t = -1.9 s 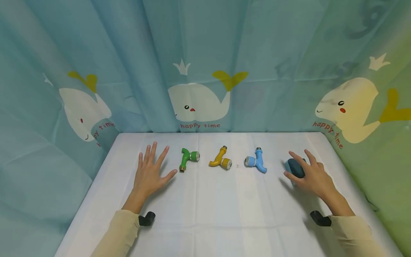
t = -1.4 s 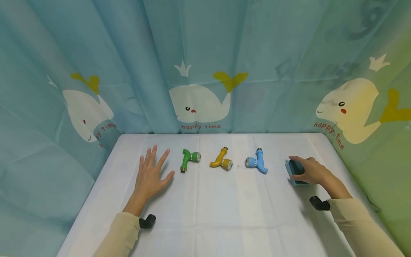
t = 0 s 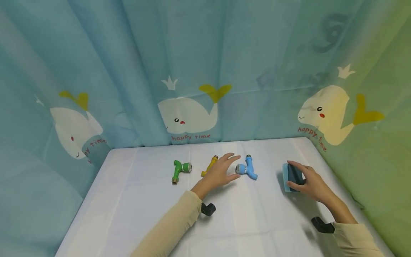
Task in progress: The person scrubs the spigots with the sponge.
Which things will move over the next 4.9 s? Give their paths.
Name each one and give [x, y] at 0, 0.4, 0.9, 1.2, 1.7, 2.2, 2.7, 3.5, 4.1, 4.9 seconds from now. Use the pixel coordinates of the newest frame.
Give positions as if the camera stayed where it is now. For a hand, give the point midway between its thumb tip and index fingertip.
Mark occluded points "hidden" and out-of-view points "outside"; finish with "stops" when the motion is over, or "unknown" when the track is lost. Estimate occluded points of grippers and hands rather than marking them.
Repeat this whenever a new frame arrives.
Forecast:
blue spigot: [248, 168] [248, 168] [250, 169] [249, 168] [248, 167] [237, 168] [234, 170] [235, 170] [233, 169] [231, 169]
blue sponge with dark scouring pad: [292, 177] [294, 180] [294, 180] [294, 180] [292, 180] [282, 176] [249, 171] stops
left hand: [240, 166] [251, 169] [253, 170] [248, 169] [246, 169] [235, 170] [231, 172] [230, 171] [231, 171] [227, 170]
right hand: [288, 172] [290, 175] [291, 175] [290, 175] [288, 175] [278, 172] [248, 168] [249, 168] [242, 170] [241, 169]

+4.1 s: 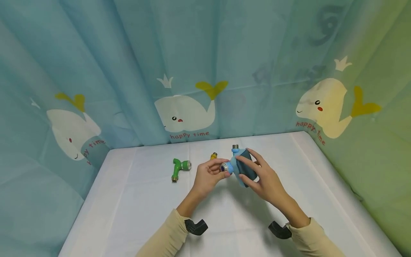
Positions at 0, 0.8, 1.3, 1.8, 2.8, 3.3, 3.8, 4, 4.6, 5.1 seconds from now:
blue spigot: [232, 166] [229, 166] [226, 162] [228, 165] [228, 171] [227, 169] [226, 172] [227, 173] [229, 177] [229, 179]
blue sponge with dark scouring pad: [245, 168] [246, 167] [239, 168] [244, 164] [239, 158] [243, 155] [243, 155] [248, 156] [247, 161] [248, 164]
left hand: [229, 168] [225, 167] [226, 167] [224, 168] [223, 171] [222, 172] [222, 175] [221, 177] [223, 181] [224, 182]
right hand: [241, 167] [239, 165] [237, 167] [238, 164] [235, 164] [237, 161] [240, 153] [242, 153] [243, 155] [244, 159]

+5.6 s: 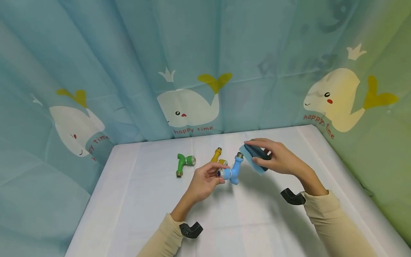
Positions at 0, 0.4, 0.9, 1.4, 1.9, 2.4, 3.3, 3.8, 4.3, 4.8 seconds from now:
blue spigot: [233, 172] [226, 158] [226, 160] [223, 158] [222, 154] [219, 154] [218, 164] stops
blue sponge with dark scouring pad: [254, 157] [242, 169] [245, 170] [244, 169] [240, 169] [240, 166] [245, 168] [245, 170] [244, 169] [230, 165]
left hand: [226, 175] [218, 162] [216, 163] [215, 162] [213, 158] [210, 156] [208, 155] [212, 158] [217, 165] [219, 167]
right hand: [249, 152] [238, 164] [239, 165] [239, 163] [237, 160] [238, 158] [244, 161] [244, 162] [244, 161] [229, 161]

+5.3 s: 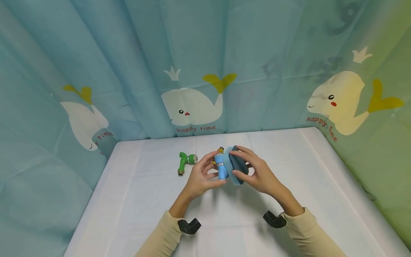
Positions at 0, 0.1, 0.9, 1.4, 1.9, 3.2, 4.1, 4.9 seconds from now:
blue sponge with dark scouring pad: [236, 166] [237, 163] [234, 164] [235, 164] [246, 160] [254, 166] [253, 168] [235, 170]
right hand: [232, 162] [233, 161] [231, 164] [233, 165] [243, 159] [254, 162] [252, 165] [231, 167]

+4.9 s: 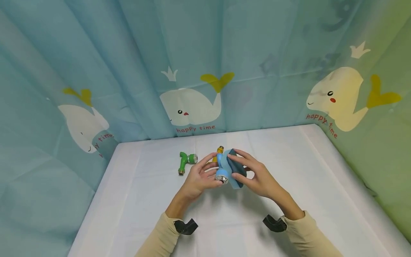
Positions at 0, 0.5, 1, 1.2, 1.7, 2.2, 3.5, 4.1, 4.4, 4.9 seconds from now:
blue spigot: [221, 169] [220, 166] [217, 165] [217, 164] [217, 167] [218, 173] [213, 163] [213, 160] stops
left hand: [220, 168] [218, 166] [215, 165] [215, 164] [216, 168] [217, 172] [209, 163] [209, 160] stops

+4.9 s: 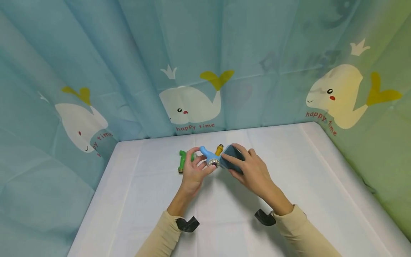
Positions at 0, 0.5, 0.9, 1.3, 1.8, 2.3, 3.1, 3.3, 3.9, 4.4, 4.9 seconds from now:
blue spigot: [212, 157] [211, 159] [211, 161] [209, 162] [210, 167] [206, 167] [218, 174] [218, 174] [214, 165] [211, 164] [214, 168]
blue sponge with dark scouring pad: [232, 159] [240, 155] [244, 157] [245, 158] [245, 160] [244, 162] [245, 162] [245, 162] [234, 167] [231, 165] [233, 169]
left hand: [206, 157] [204, 156] [204, 153] [208, 158] [211, 160] [208, 159] [218, 174] [218, 175] [214, 165] [214, 164] [216, 169]
right hand: [226, 163] [231, 160] [238, 160] [239, 162] [239, 164] [239, 165] [240, 165] [239, 165] [229, 168] [225, 171] [227, 175]

